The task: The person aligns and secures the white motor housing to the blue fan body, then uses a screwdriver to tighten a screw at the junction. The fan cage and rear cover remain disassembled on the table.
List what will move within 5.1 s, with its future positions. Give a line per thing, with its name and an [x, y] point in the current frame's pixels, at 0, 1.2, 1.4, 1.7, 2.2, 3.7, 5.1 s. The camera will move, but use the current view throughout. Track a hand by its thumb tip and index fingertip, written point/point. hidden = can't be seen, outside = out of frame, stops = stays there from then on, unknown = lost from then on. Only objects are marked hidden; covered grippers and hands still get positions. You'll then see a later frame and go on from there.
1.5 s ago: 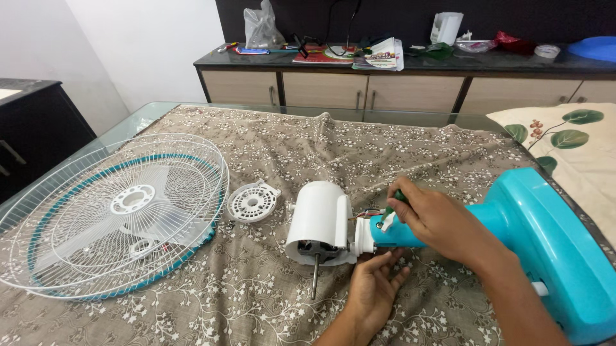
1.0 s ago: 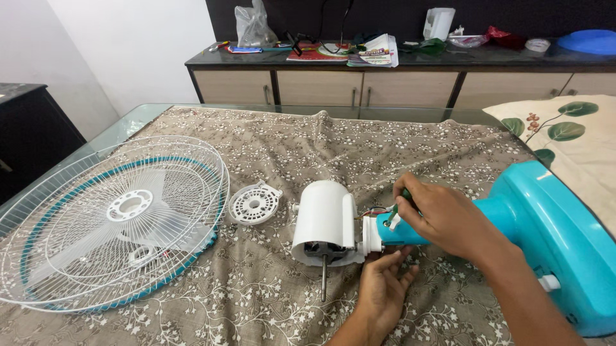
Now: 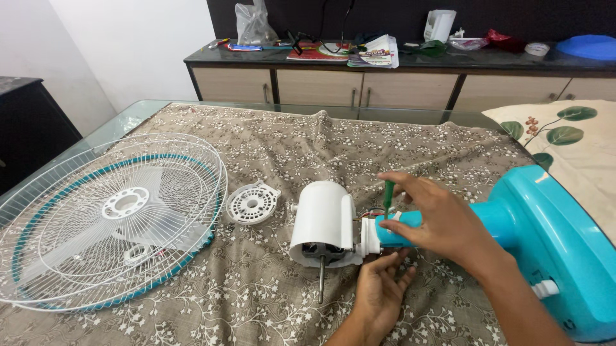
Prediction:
green-handled screwdriver: [388, 198] [390, 197] [391, 197] [392, 201] [393, 205] [395, 206] [388, 211]
right hand: [382, 229]/[381, 173] [393, 207]/[385, 167] [394, 198]/[387, 171] [391, 202]/[384, 177] [391, 205]/[387, 186] [386, 209]/[394, 194] [391, 212]/[381, 194]

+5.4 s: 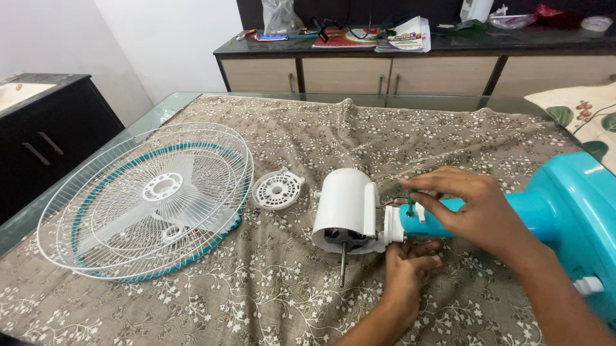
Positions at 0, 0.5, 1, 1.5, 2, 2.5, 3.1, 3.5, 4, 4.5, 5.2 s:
green-handled screwdriver: [411, 199] [418, 197] [414, 199] [412, 200] [415, 202] [415, 201] [413, 204] [413, 203] [417, 203] [421, 192] [425, 192]
left hand: [433, 259]/[418, 232] [434, 259]/[419, 233] [429, 258]/[417, 234] [427, 257]/[416, 231] [428, 255]/[422, 231] [429, 255]/[417, 228] [425, 255]/[416, 231] [425, 257]/[417, 232] [422, 254]/[416, 234] [419, 240]/[416, 233] [423, 249]/[421, 232]
right hand: [414, 200]/[403, 179] [420, 200]/[417, 178] [416, 197]/[409, 178] [411, 205]/[408, 187] [416, 201]/[403, 182] [406, 205]/[408, 188] [413, 206]/[398, 188] [410, 204]/[406, 187] [418, 200]/[403, 179] [422, 188]/[411, 169] [410, 198]/[412, 178]

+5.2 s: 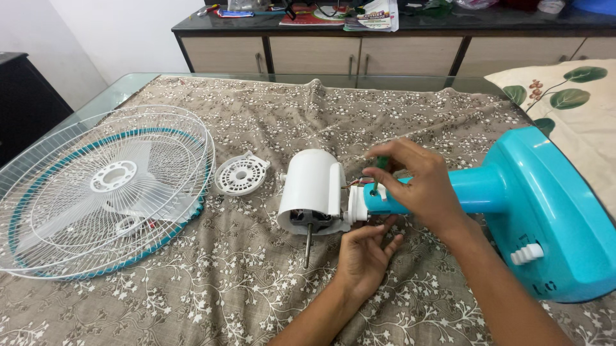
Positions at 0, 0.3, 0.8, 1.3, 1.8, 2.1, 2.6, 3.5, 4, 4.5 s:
right hand: [365, 177]/[367, 156] [379, 171]/[365, 146] [370, 174]/[371, 154] [386, 163]/[373, 145] [377, 171]/[372, 154] [367, 181]/[363, 162] [375, 177]/[367, 160] [379, 180]/[368, 163] [378, 174]/[370, 159] [367, 177]/[366, 160]

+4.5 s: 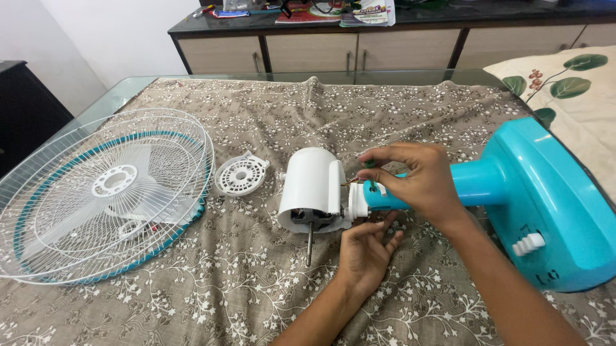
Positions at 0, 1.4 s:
right hand: [364, 174]/[362, 157] [375, 162]/[372, 145]

